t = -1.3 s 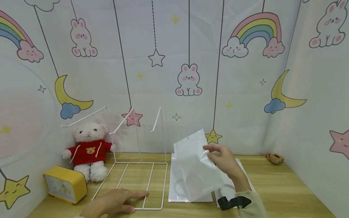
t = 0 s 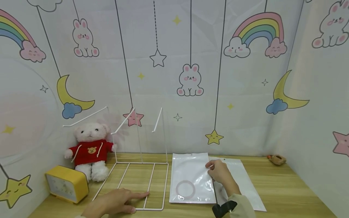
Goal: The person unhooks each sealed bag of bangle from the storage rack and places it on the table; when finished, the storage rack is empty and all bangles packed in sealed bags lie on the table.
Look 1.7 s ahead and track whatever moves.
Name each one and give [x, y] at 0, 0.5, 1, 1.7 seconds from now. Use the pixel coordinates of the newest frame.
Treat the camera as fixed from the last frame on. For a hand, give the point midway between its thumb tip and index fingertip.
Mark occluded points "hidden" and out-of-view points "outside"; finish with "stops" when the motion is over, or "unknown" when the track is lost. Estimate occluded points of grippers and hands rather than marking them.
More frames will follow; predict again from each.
sealed bag with pink bangle: [192, 178] [202, 169] [232, 168] [266, 180]
right hand: [204, 168] [210, 158] [235, 153] [268, 162]

